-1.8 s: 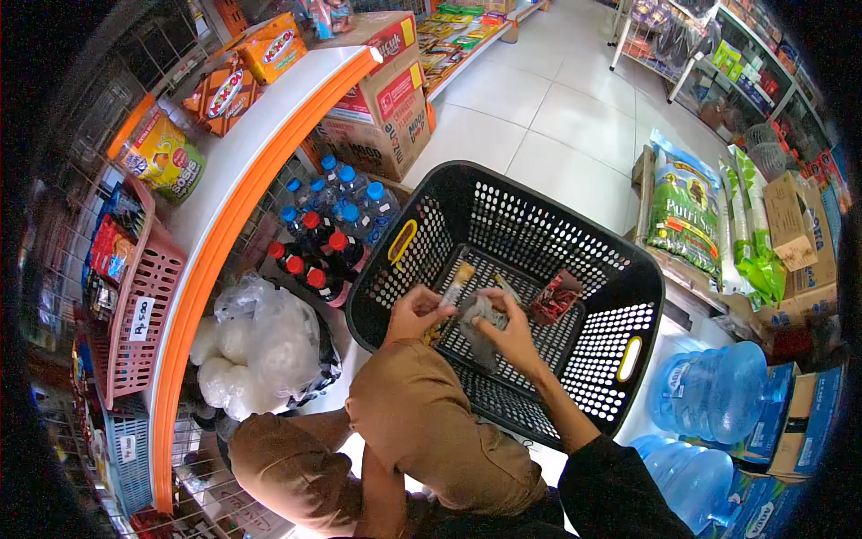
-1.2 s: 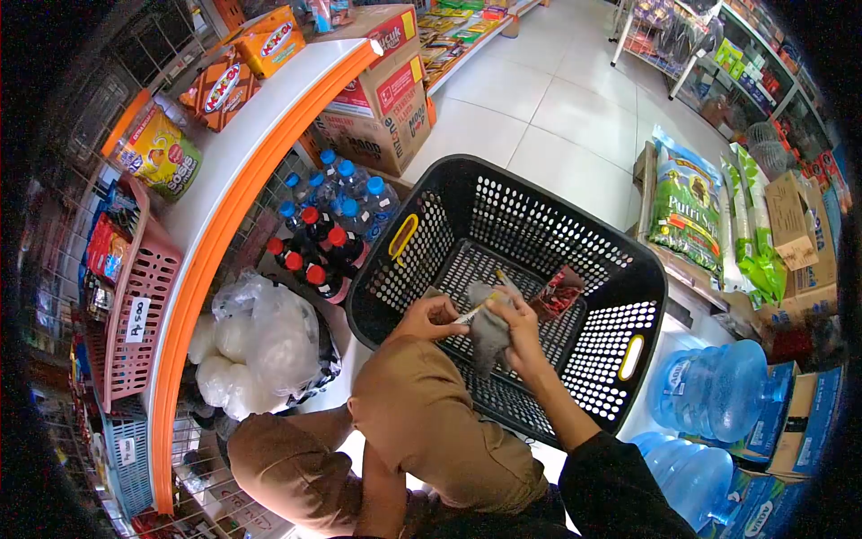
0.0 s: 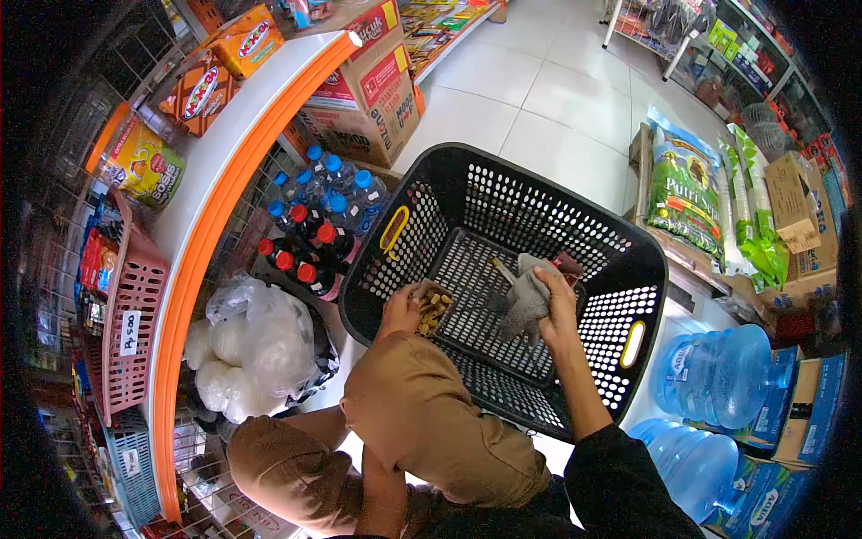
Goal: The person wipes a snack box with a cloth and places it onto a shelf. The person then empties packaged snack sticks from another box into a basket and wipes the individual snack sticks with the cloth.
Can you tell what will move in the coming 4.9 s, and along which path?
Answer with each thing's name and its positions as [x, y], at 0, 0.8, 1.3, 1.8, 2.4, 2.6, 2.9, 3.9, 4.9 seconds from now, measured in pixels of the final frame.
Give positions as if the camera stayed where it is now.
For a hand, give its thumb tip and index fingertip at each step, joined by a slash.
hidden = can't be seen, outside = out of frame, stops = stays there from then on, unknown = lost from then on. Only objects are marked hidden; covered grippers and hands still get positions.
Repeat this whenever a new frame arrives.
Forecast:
grey cloth: [527, 295] [552, 281] [549, 282] [550, 283] [549, 283] [550, 284] [550, 284] [541, 289] [510, 334]
yellow Chocolatos box: [431, 310] [431, 310] [431, 310] [431, 310] [441, 296] [447, 297] [446, 298] [441, 296] [428, 286]
left hand: [416, 299]/[415, 283] [428, 326]/[449, 298] [428, 312]/[435, 300] [428, 298]/[425, 289] [442, 309]/[454, 300] [441, 287]/[453, 281] [440, 284]/[451, 278] [428, 294]/[442, 273] [434, 265]/[441, 256]
right hand: [540, 270]/[539, 261] [566, 260]/[565, 252] [560, 261]/[561, 254] [563, 261]/[563, 253] [560, 262]/[560, 254] [563, 261]/[562, 254] [562, 262]/[561, 254] [555, 266]/[555, 258] [499, 302]/[511, 289]

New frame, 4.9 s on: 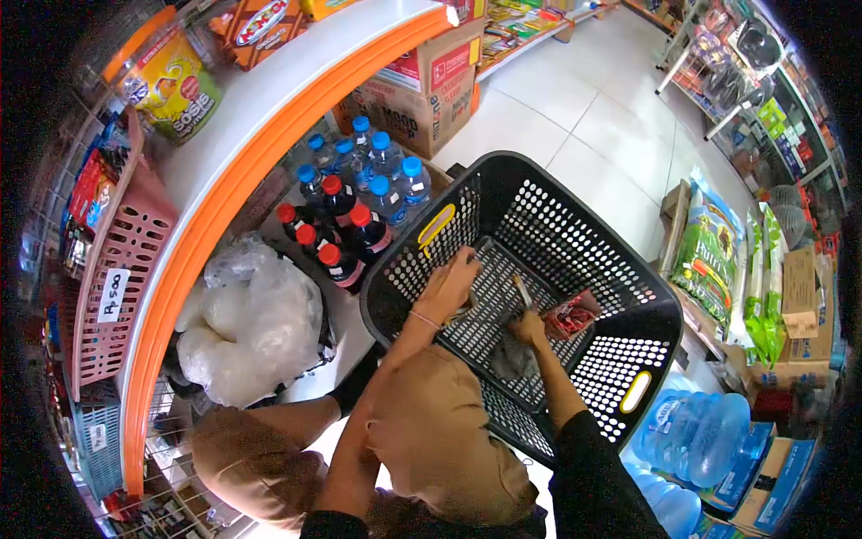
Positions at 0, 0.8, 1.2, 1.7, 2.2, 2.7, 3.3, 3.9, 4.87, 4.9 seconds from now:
grey cloth: [513, 356] [497, 367] [502, 352] [509, 339] [499, 366] [501, 357] [530, 341] [529, 343] [482, 366] [476, 370]
yellow Chocolatos box: [462, 299] [473, 315] [473, 315] [473, 315] [473, 315] [473, 315] [473, 315] [473, 315] [469, 316] [466, 318]
gold and white snack stick: [523, 291] [477, 275] [470, 328] [477, 315] [495, 296] [463, 253] [467, 286] [450, 300] hidden hidden
left hand: [466, 276]/[476, 267] [496, 310]/[505, 302] [477, 333]/[480, 322] [496, 326]/[502, 316] [503, 335]/[506, 317] [474, 280]/[478, 272] [465, 299]/[467, 286] [453, 314]/[455, 293] [440, 325]/[443, 302] [439, 326]/[442, 303]
right hand: [510, 322]/[523, 311] [484, 365]/[484, 325] [488, 358]/[493, 329] [509, 351]/[515, 322] [500, 342]/[498, 324] [499, 348]/[499, 327] [554, 312]/[551, 305] [554, 312]/[552, 306] [476, 373]/[480, 355] [475, 377]/[479, 358]

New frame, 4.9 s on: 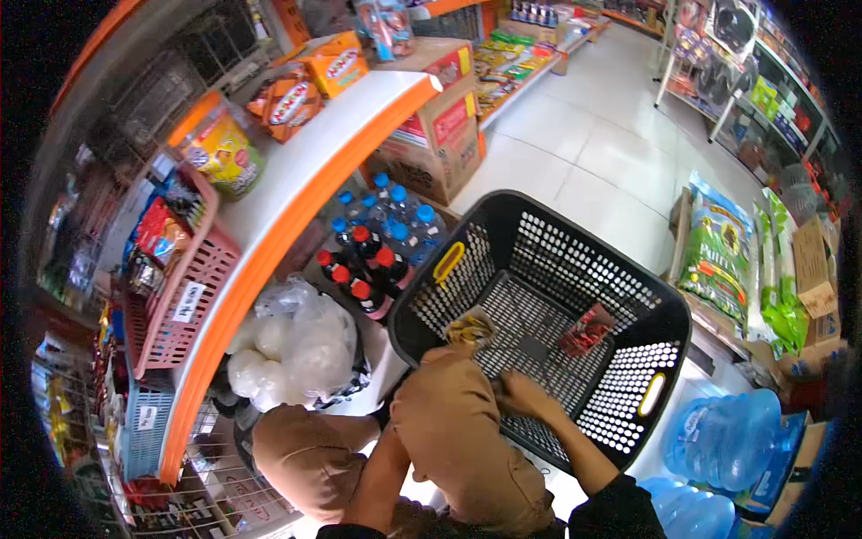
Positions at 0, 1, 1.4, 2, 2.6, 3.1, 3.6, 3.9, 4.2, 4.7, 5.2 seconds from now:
grey cloth: [497, 389] [513, 378] [514, 377] [511, 378] [505, 377] [502, 378] [504, 379] [506, 380] [506, 379] [507, 381] [505, 387]
yellow Chocolatos box: [469, 330] [501, 332] [511, 323] [524, 303] [457, 100] [297, 98] [295, 102] stops
left hand: [458, 348]/[460, 328] [460, 342]/[461, 324] [465, 340]/[466, 322] [486, 321]/[486, 305] [393, 154]/[353, 182] [270, 96]/[246, 112] [274, 104]/[255, 99] [265, 89]/[246, 73] [260, 116]/[253, 94] stops
right hand: [495, 395]/[499, 378] [510, 402]/[508, 391] [507, 399]/[505, 391] [507, 401]/[504, 392] [512, 399]/[513, 396] [509, 398]/[508, 392] [511, 400]/[511, 392] [514, 399]/[514, 393] [512, 397]/[512, 392] [515, 401]/[512, 390] [521, 410]/[511, 391]

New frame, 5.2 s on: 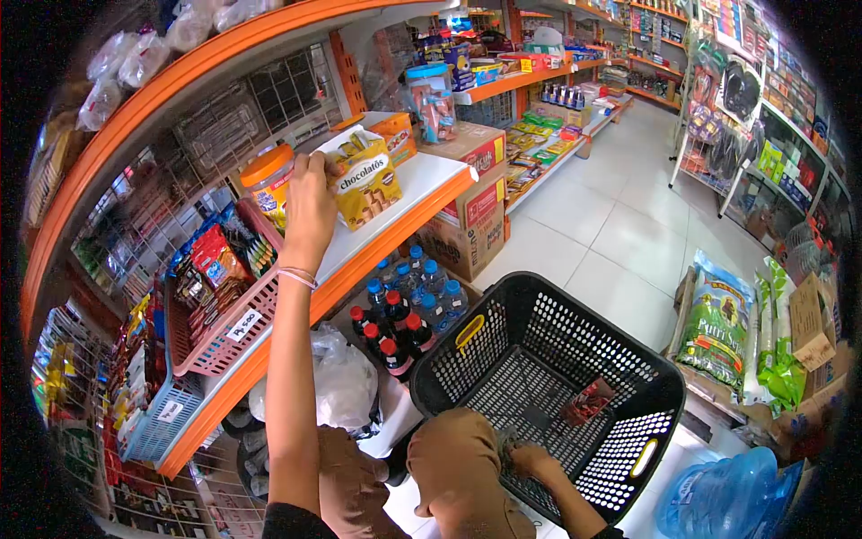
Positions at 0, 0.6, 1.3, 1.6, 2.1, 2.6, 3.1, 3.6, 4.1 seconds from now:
red Fullo box: [587, 402] [587, 402] [587, 402] [587, 402] [587, 400] [586, 403] [558, 386] [516, 372] [520, 374]
left hand: [331, 183]/[327, 168] [517, 344]/[521, 326] [473, 301]/[462, 276] [469, 297]/[457, 267] [426, 285]/[414, 245] [490, 343]/[500, 352] [513, 363]/[506, 364] [493, 330]/[516, 350] [500, 340]/[507, 347]
right hand: [519, 470]/[512, 453] [521, 452]/[522, 446] [548, 432]/[557, 425] [548, 434]/[555, 434] [557, 421]/[568, 409] [570, 421]/[577, 413] [570, 393]/[573, 387] [537, 420]/[534, 412] [551, 406]/[560, 396]

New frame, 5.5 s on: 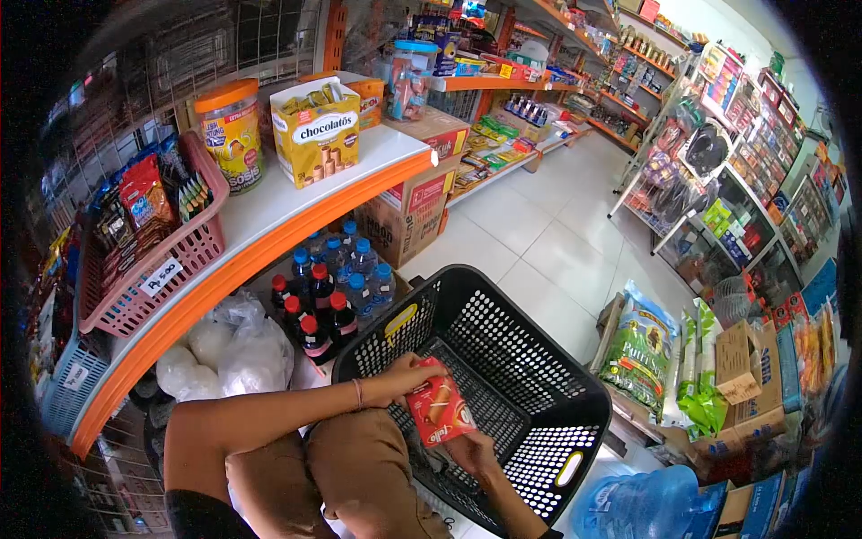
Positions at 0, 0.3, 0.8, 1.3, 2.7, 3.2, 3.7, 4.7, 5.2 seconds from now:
red Fullo box: [438, 403] [444, 392] [451, 405] [443, 408] [430, 373] [426, 374] [417, 340] [418, 309] [424, 313]
bunch of red snack sticks: hidden hidden hidden hidden [473, 407] [478, 406] [490, 394] [488, 405] [490, 429]
left hand: [448, 370]/[427, 369] [450, 360]/[431, 359] [461, 385]/[441, 365] [451, 379]/[425, 371] [415, 333]/[416, 340] [411, 332]/[415, 341] [388, 295]/[403, 308] [373, 278]/[401, 286] [378, 281]/[406, 287]
right hand: [467, 428]/[442, 401] [471, 419]/[453, 391] [436, 422]/[456, 392] [429, 431]/[436, 405] [434, 431]/[444, 399] [445, 433]/[445, 399] [494, 413]/[495, 378] [489, 414]/[487, 400] [492, 430]/[489, 423]

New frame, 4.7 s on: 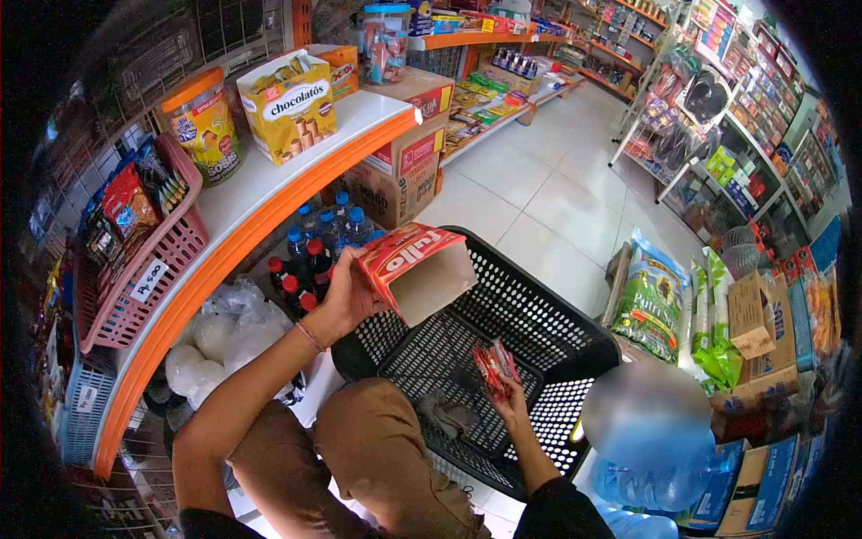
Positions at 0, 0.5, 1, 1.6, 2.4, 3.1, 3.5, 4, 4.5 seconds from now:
grey cloth: [447, 412] [447, 412] [447, 412] [446, 411] [489, 375] [461, 427] [465, 435] hidden hidden
red Fullo box: [415, 272] [422, 276] [417, 275] [421, 279] [448, 317] [482, 375] [488, 376] [477, 365] [481, 365]
bunch of red snack sticks: [496, 368] [502, 392] [496, 391] [526, 389] stops
left hand: [363, 246]/[395, 250] [369, 248]/[400, 251] [364, 247]/[392, 252] [370, 254]/[399, 257] [421, 287]/[429, 289] [488, 354]/[470, 330] [479, 349]/[481, 332] [490, 361]/[458, 313] [487, 362]/[471, 311]
right hand: [501, 375]/[498, 360] [506, 391]/[503, 383] [520, 393]/[533, 394] [454, 418]/[453, 409] [478, 363]/[487, 341] [451, 405]/[452, 379] [460, 397]/[464, 370] [452, 402]/[457, 370] [453, 390]/[459, 361]

